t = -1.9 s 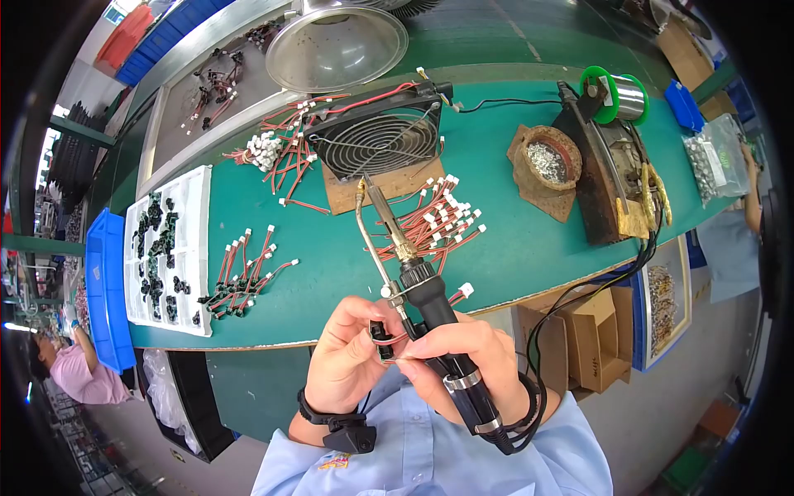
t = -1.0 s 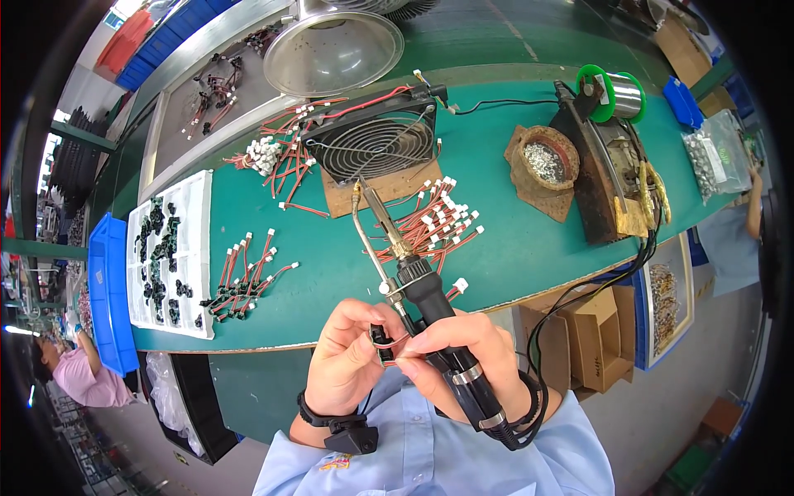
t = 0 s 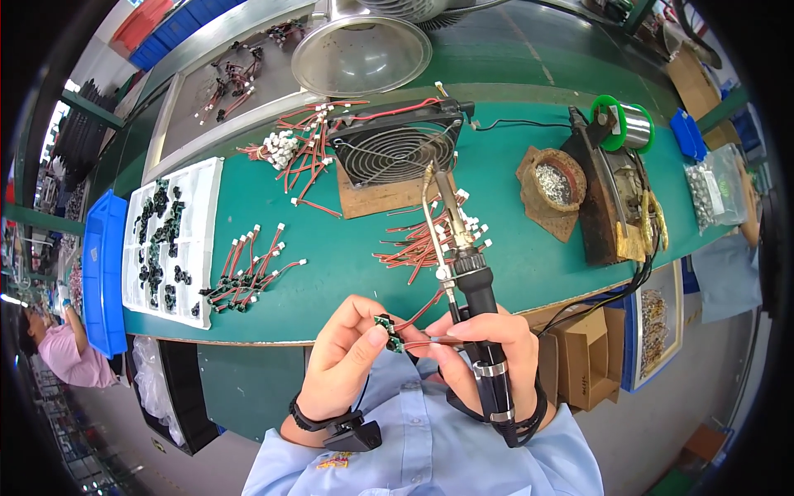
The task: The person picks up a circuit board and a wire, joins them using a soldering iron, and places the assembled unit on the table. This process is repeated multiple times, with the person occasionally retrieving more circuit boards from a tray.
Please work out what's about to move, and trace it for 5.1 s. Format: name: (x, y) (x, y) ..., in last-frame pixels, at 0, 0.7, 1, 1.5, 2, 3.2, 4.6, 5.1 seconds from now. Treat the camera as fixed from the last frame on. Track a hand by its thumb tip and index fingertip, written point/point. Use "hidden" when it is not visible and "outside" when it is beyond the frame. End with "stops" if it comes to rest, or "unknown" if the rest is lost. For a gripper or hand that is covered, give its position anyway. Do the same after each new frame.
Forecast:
black soldering iron with solder feed tube: (479, 300) (463, 368) (462, 368) (461, 370) (461, 369) (465, 372) (581, 288) (578, 297)
small green circuit board: (388, 334) (367, 292) (371, 295) (374, 296) (373, 297) (373, 302) (361, 334) (357, 346)
red and black wire with white connector: (434, 341) (405, 275) (404, 278) (406, 273) (405, 273) (405, 277) (429, 334) (420, 330)
left hand: (378, 333)/(387, 317) (363, 295)/(358, 289) (368, 296)/(358, 296) (374, 301)/(359, 299) (374, 302)/(359, 300) (374, 307)/(359, 304) (349, 325)/(354, 322) (349, 346)/(342, 336)
right hand: (432, 351)/(459, 319) (453, 398)/(461, 374) (453, 396)/(458, 376) (455, 396)/(456, 378) (455, 397)/(456, 378) (457, 398)/(459, 382) (567, 281)/(588, 258) (563, 295)/(587, 270)

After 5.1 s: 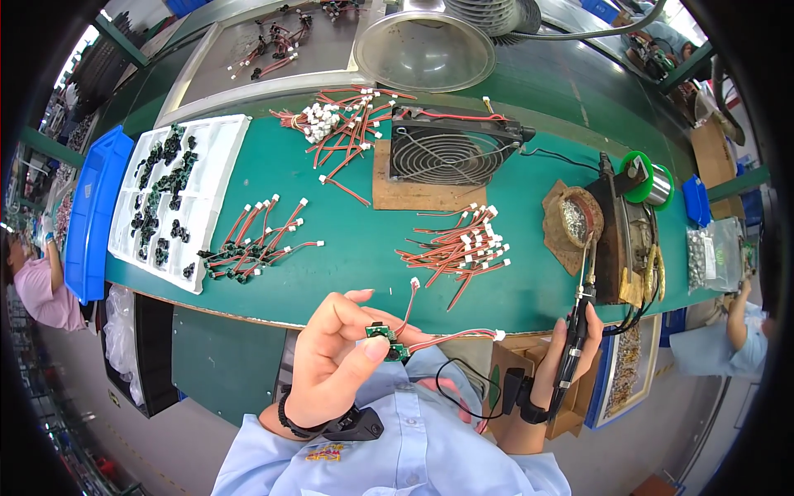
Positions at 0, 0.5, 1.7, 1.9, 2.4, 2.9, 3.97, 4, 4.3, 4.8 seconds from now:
black soldering iron with solder feed tube: (577, 327) (540, 368) (575, 356) (558, 344) (494, 347) (496, 355) (565, 319) (565, 317) (563, 312) (560, 297)
small green circuit board: (387, 342) (396, 312) (404, 341) (419, 348) (422, 374) (417, 384) (275, 290) (281, 292) (242, 274) hidden
red and black wire with white connector: (455, 335) (440, 289) (469, 350) (459, 358) (439, 380) (438, 394) (320, 267) (326, 264) (288, 249) hidden
left hand: (382, 342)/(369, 329) (395, 319)/(381, 314) (390, 335)/(392, 330) (412, 344)/(400, 335) (418, 385)/(396, 359) (411, 391)/(393, 366) (268, 286)/(269, 275) (271, 292)/(272, 281) (256, 279)/(244, 267) (278, 274)/(242, 222)
right hand: (563, 323)/(590, 304) (520, 398)/(544, 377) (543, 398)/(575, 363) (497, 391)/(544, 370) (429, 389)/(463, 391) (434, 397)/(476, 409) (536, 341)/(558, 329) (535, 338)/(557, 326) (544, 316)/(559, 307) (537, 303)/(552, 294)

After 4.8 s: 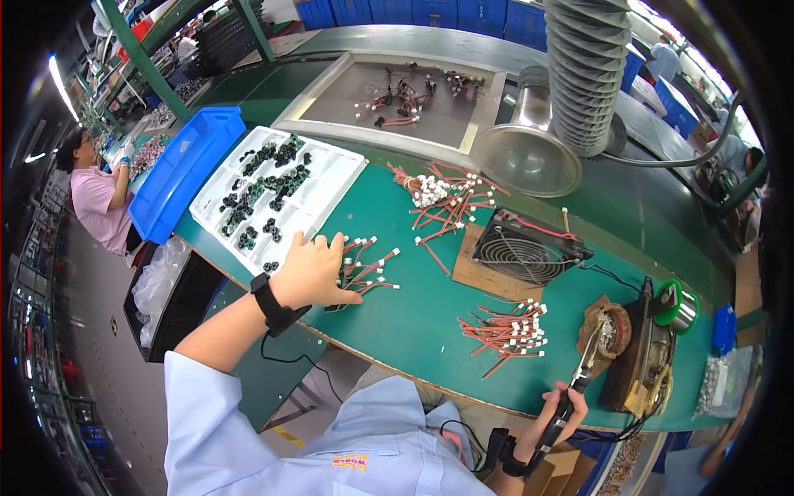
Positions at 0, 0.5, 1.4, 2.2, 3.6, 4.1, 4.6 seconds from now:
black soldering iron with solder feed tube: (574, 393) (567, 391) (564, 390) (566, 387) (547, 350) (556, 354) (538, 351)
bunch of wired circuit boards: (347, 273) (361, 246) (413, 102) stops
left hand: (349, 301)/(333, 246) (343, 265)/(348, 243) (378, 183)/(378, 154) (288, 187)/(278, 168) unknown
right hand: (554, 394)/(569, 390) (547, 395)/(560, 391) (542, 392)/(554, 390) (547, 388)/(556, 384) (516, 371)/(532, 364) (523, 370)/(533, 365) (514, 372)/(524, 368)

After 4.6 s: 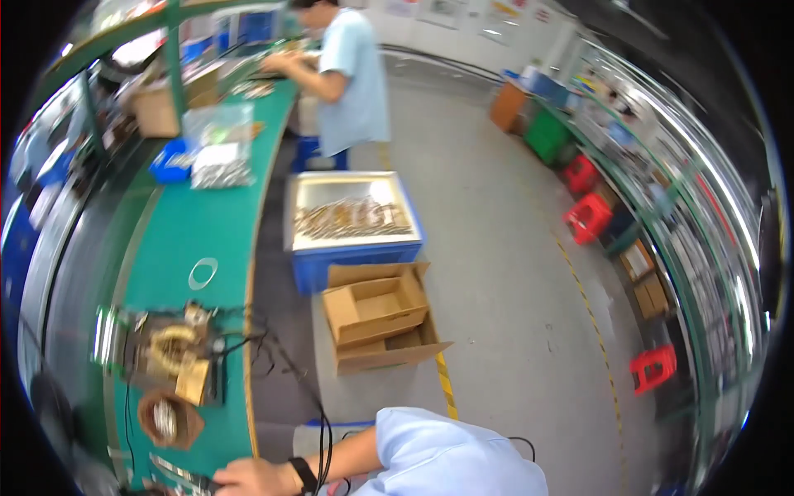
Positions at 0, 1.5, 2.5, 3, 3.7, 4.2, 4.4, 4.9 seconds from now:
black soldering iron with solder feed tube: (208, 486) (234, 448) (233, 441) (236, 455) stops
bunch of red wires with white connectors: outside outside outside outside outside outside outside (228, 493)
right hand: outside (244, 454)/(235, 459) (245, 448)/(235, 451) (245, 461)/(238, 467) (244, 465)/(231, 473) stops

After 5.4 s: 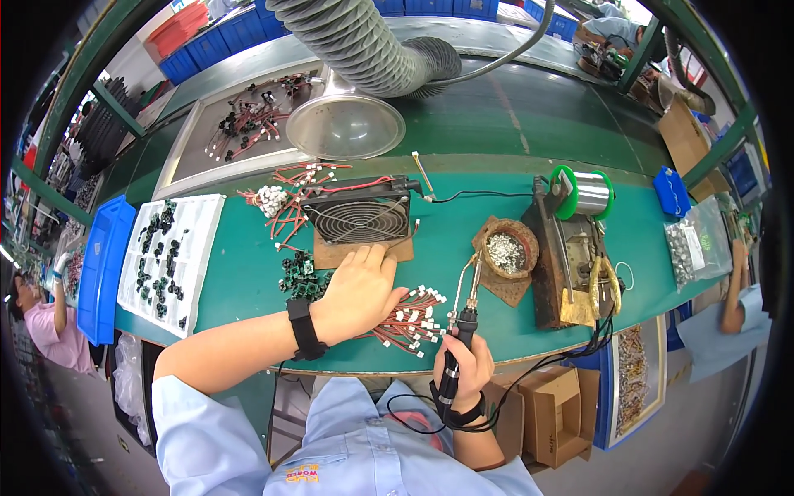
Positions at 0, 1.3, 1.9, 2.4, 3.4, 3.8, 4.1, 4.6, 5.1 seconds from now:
black soldering iron with solder feed tube: (464, 332) (401, 414) (411, 404) (416, 386) (409, 346) (395, 350) (396, 352) (388, 357) (378, 364)
red and black wire with white connector: hidden (355, 428) (381, 420) (382, 410) (366, 380) (355, 385) (353, 388) (346, 393) (340, 395)
left hand: (400, 291)/(388, 261) (346, 433)/(343, 424) (368, 423)/(366, 420) (370, 413)/(367, 407) (330, 365)/(336, 353) (329, 372)/(347, 361) (327, 376)/(347, 366) (324, 372)/(344, 361) (321, 372)/(342, 360)
right hand: (451, 340)/(450, 336) (373, 428)/(381, 431) (382, 428)/(388, 422) (390, 408)/(407, 409) (373, 384)/(397, 361) (363, 390)/(385, 368) (361, 393)/(385, 375) (356, 395)/(372, 380) (349, 403)/(355, 385)

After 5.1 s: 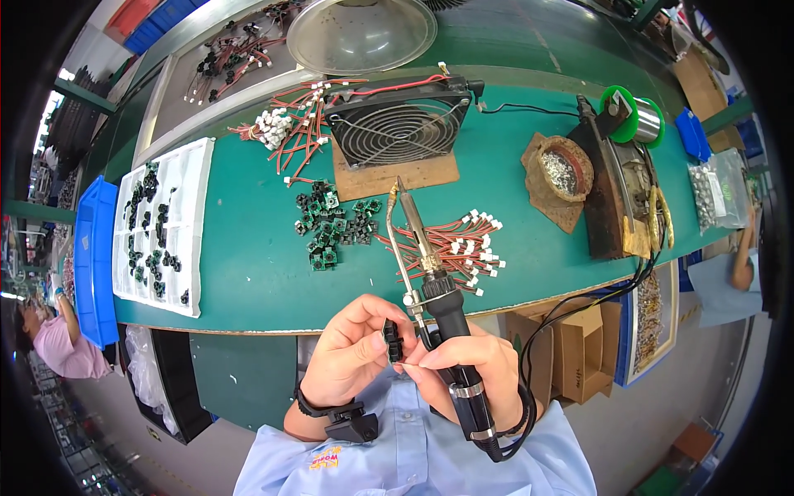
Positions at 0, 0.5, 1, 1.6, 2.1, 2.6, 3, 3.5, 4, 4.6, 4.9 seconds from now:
black soldering iron with solder feed tube: (449, 315) (448, 314) (448, 315) (449, 313) (448, 313) (448, 315) (455, 312) (481, 292) (513, 323) (471, 367) (471, 367)
small green circuit board: (392, 341) (392, 340) (393, 342) (396, 341) (397, 343) (398, 343) (401, 348) (407, 335) (380, 292) stops
red and black wire with white connector: (404, 363) (405, 363) (406, 361) (410, 359) (411, 360) (413, 361) (419, 360) (431, 344) (409, 284) stops
left hand: (373, 336)/(395, 314) (374, 339)/(393, 316) (378, 340)/(395, 319) (382, 340)/(397, 317) (383, 342)/(398, 317) (388, 345)/(404, 321) (395, 348)/(402, 331) (399, 336)/(403, 322) (378, 295)/(369, 290) stops
right hand: (412, 369)/(429, 350) (415, 366)/(431, 348) (403, 368)/(436, 346) (409, 366)/(437, 342) (412, 366)/(437, 343) (422, 368)/(433, 345) (421, 365)/(444, 344) (439, 346)/(464, 322) (478, 361)/(521, 318) (459, 392)/(465, 372) (460, 391)/(465, 374)

